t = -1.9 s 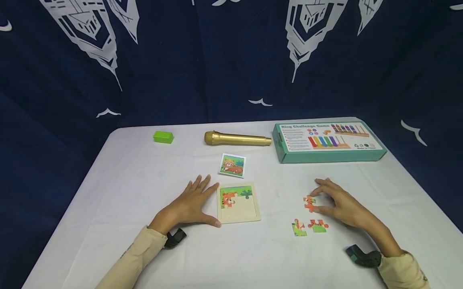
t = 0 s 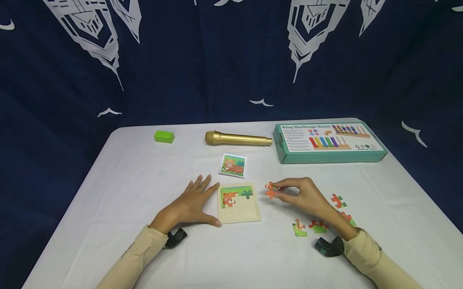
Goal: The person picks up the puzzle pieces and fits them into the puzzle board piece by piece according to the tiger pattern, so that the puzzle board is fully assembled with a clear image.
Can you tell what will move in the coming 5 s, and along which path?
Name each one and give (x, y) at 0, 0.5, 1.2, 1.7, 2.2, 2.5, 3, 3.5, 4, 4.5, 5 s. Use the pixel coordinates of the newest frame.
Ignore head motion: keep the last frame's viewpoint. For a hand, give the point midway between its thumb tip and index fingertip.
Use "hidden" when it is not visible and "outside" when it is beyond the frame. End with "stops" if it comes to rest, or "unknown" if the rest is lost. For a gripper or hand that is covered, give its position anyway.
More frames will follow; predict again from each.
orange tiger face puzzle piece: (271, 190) (251, 194) (240, 198) (237, 201) stops
right hand: (278, 192) (259, 193) (247, 199) (244, 202) (243, 203) (243, 204) (250, 200) (302, 190) (338, 199) stops

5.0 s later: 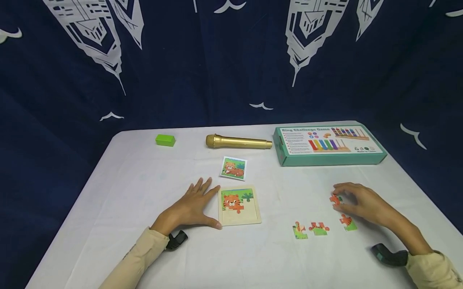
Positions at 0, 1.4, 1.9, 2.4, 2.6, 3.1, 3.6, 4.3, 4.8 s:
orange and dark green tiger back puzzle piece: (336, 199) (313, 190) (294, 189) (285, 187) (284, 189) (283, 188) (275, 188) (262, 196) (259, 198)
right hand: (337, 202) (315, 193) (295, 190) (286, 188) (285, 191) (284, 187) (276, 187) (265, 193) (262, 193)

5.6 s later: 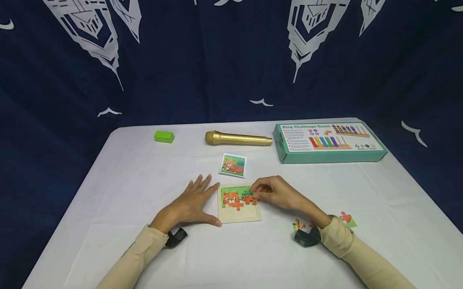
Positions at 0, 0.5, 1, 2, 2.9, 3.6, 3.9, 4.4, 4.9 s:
right hand: (258, 195) (255, 197) (255, 197) (256, 202) (255, 203) (263, 200) (284, 200) (302, 218) (306, 222)

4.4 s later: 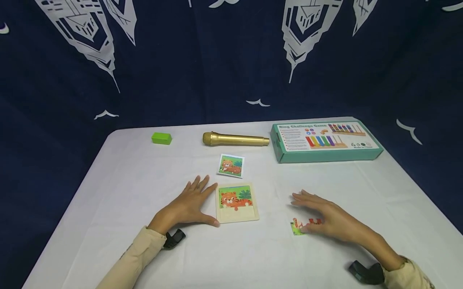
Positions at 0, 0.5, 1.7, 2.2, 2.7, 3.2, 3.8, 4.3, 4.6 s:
green corner puzzle piece with tiger paw: (297, 227) (297, 227) (296, 226) (294, 225) (284, 213) (267, 203) (252, 202) (239, 207) (235, 208)
right hand: (299, 217) (304, 221) (301, 225) (298, 223) (287, 208) (272, 198) (256, 199) (244, 203) (241, 203)

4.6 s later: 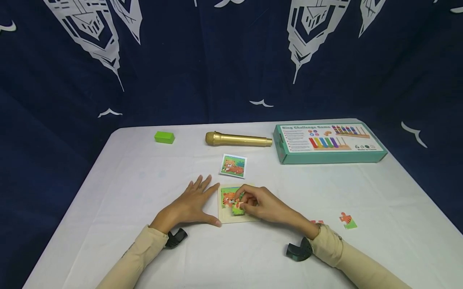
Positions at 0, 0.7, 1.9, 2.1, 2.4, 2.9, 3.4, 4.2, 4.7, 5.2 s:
green corner puzzle piece with tiger paw: (238, 208) (230, 210) stops
right hand: (243, 204) (235, 207) (233, 208) (233, 209) (234, 209) (236, 208) (237, 215) (286, 208) (323, 221) (328, 228)

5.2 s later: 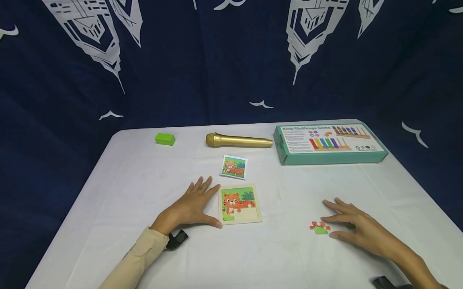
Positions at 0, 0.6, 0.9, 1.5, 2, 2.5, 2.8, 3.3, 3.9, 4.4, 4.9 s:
tiger legs and grass puzzle piece: (320, 228) (319, 228) (318, 227) (312, 218) (299, 208) (274, 206) (262, 201) (249, 197) (242, 208) (239, 213) (239, 213)
right hand: (329, 229) (325, 228) (324, 228) (321, 220) (308, 209) (283, 207) (271, 201) (259, 197) (251, 207) (248, 212) (249, 213)

